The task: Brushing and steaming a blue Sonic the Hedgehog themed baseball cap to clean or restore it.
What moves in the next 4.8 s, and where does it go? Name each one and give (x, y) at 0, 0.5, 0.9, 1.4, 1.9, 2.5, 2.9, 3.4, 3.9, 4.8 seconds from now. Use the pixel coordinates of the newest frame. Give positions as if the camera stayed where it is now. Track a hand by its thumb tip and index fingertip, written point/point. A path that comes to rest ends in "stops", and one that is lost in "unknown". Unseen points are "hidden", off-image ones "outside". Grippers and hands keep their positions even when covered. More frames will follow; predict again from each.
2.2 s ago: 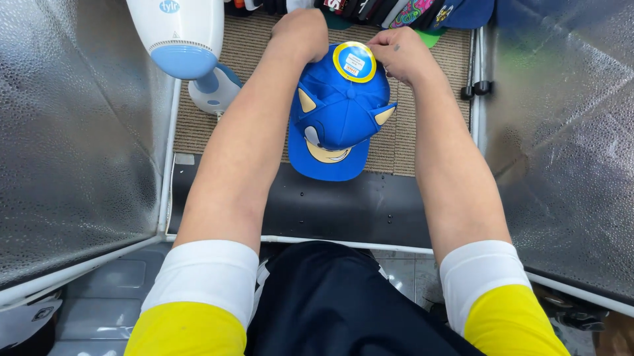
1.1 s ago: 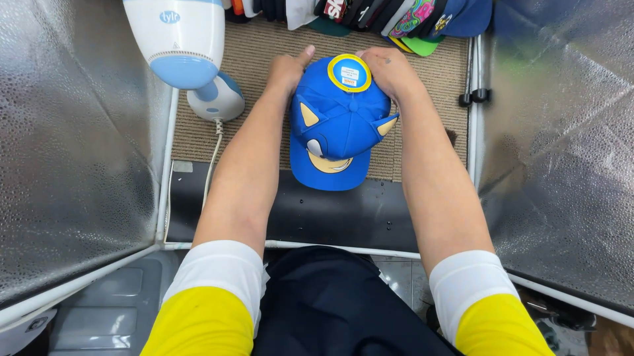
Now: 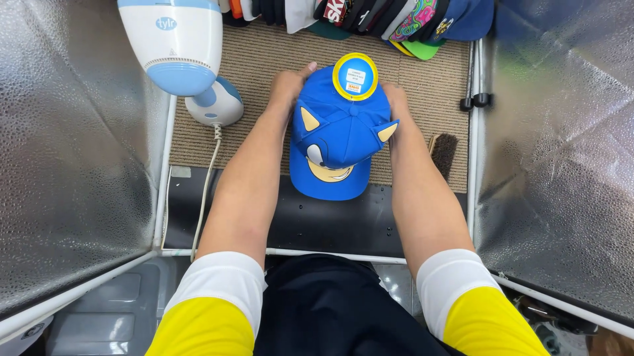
wooden bristle brush: (444, 154) hidden hidden hidden (440, 158) (396, 94) (355, 85) (338, 90) (390, 66) (399, 136)
left hand: (317, 62)/(302, 81) (331, 61)/(324, 68) (320, 68)/(320, 72) (332, 50)/(330, 53) (348, 132)/(357, 128) (358, 157)/(357, 139) (360, 159)/(357, 145) (357, 162)/(355, 148) stops
right hand: (377, 71)/(378, 77) (369, 68)/(365, 68) (373, 70)/(363, 67) (365, 56)/(373, 78) (425, 162)/(461, 145) (399, 100)/(401, 70) (342, 99)/(337, 63) (330, 104)/(320, 67) (377, 70)/(383, 48) (398, 112)/(392, 109)

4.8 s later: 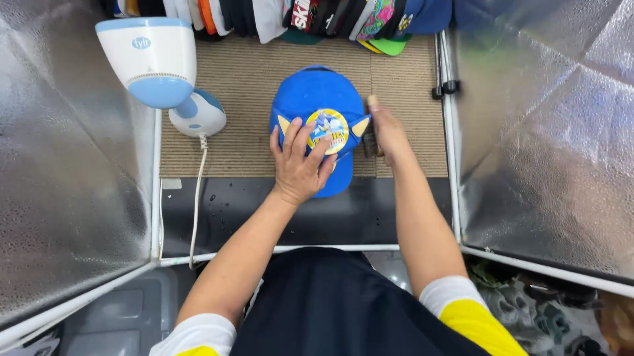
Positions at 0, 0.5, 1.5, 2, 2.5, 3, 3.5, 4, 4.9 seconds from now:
wooden bristle brush: (371, 127) (357, 94) (368, 138) (386, 103) (348, 148) (375, 161) (363, 85) (358, 122) (300, 174)
left hand: (335, 157)/(330, 139) (336, 158)/(331, 138) (325, 137)/(329, 126) (312, 89)/(309, 76) (313, 92)/(309, 77) (307, 92)/(303, 78) stops
right hand: (370, 105)/(366, 104) (351, 108)/(363, 85) (359, 122)/(358, 119) (378, 113)/(394, 90) (344, 167)/(355, 140) (369, 173)/(380, 152) (364, 99)/(373, 72) (360, 146)/(369, 117) (296, 191)/(294, 167)

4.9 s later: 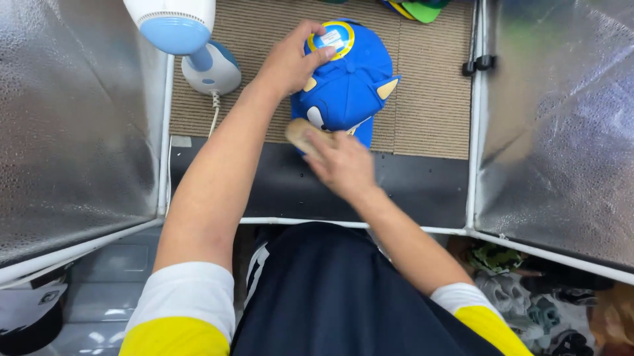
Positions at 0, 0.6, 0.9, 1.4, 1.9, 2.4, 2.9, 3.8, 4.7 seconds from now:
wooden bristle brush: (313, 141) (356, 148) (342, 160) (375, 165) (304, 164) (246, 137) (331, 134) (281, 57) (288, 62)
left hand: (332, 51)/(324, 35) (328, 52)/(321, 35) (329, 52)/(323, 35) (279, 91)/(282, 112) (312, 181)/(286, 142) (262, 146)/(246, 131) (343, 153)/(347, 136) (287, 78)/(261, 40) (285, 51)/(274, 60)
right hand: (307, 159)/(308, 133) (359, 163)/(359, 140) (344, 177)/(344, 154) (368, 183)/(392, 153) (335, 183)/(335, 165) (361, 142)/(363, 144) (361, 143)/(363, 145) (352, 33)/outside (341, 97)/(349, 98)

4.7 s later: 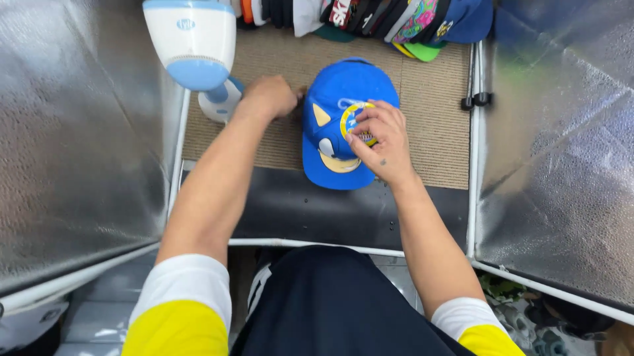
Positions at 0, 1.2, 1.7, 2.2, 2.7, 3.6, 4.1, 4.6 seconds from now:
wooden bristle brush: (297, 97) (294, 119) (299, 107) (332, 62) (297, 80) (296, 115) (310, 66) (295, 109)
left hand: (296, 87)/(284, 94) (295, 114)/(287, 116) (301, 107)/(291, 95) (340, 85)/(333, 53) (300, 77)/(293, 78) (300, 117)/(293, 113) (322, 73)/(309, 55) (292, 108)/(287, 113)

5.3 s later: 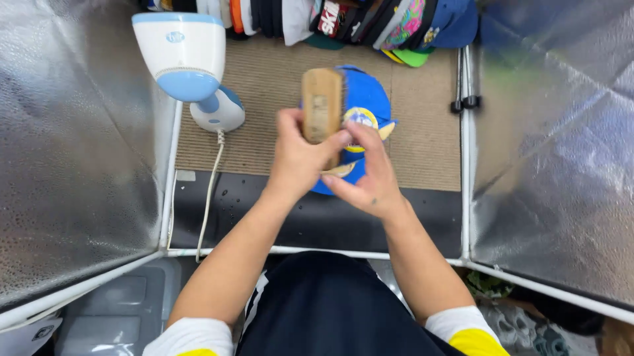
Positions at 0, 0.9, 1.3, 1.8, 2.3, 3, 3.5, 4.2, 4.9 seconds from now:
wooden bristle brush: (323, 114) (396, 76) (412, 115) (375, 138) (399, 151) (356, 180) (416, 157) (409, 153) (409, 153)
left hand: (351, 136)/(309, 117) (352, 142)/(351, 115) (360, 67)/(345, 21) (355, 82)/(341, 59) (354, 81)/(341, 58) (351, 82)/(339, 57) (347, 74)/(333, 47) (318, 69)/(317, 54) (329, 72)/(335, 65)
right hand: (325, 178)/(352, 122) (396, 84)/(402, 61) (419, 115)/(425, 103) (370, 154)/(388, 129) (390, 165)/(412, 145) (356, 193)/(364, 169) (425, 148)/(410, 158) (397, 81)/(394, 72) (362, 77)/(355, 71)

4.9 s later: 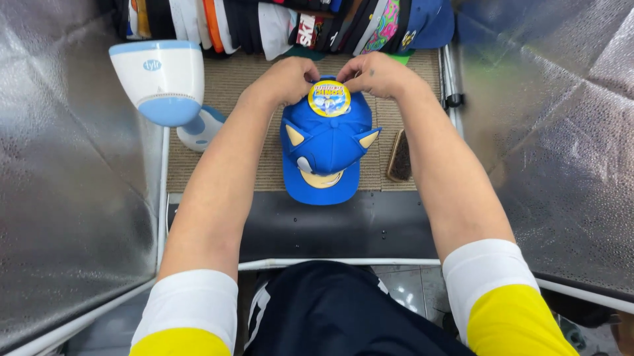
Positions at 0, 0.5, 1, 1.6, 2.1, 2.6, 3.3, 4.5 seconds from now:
left hand: (312, 87)/(318, 79) (310, 88)/(319, 83) (316, 90)/(319, 82) (315, 83)/(320, 84) (319, 80)/(322, 76) (322, 77)/(322, 67) (328, 73)/(326, 81) (214, 152)/(199, 148)
right hand: (345, 89)/(338, 83) (340, 89)/(339, 84) (340, 90)/(340, 87) (339, 88)/(338, 80) (337, 81)/(337, 78) (334, 78)/(333, 79) (330, 77)/(330, 79) (348, 98)/(363, 81)

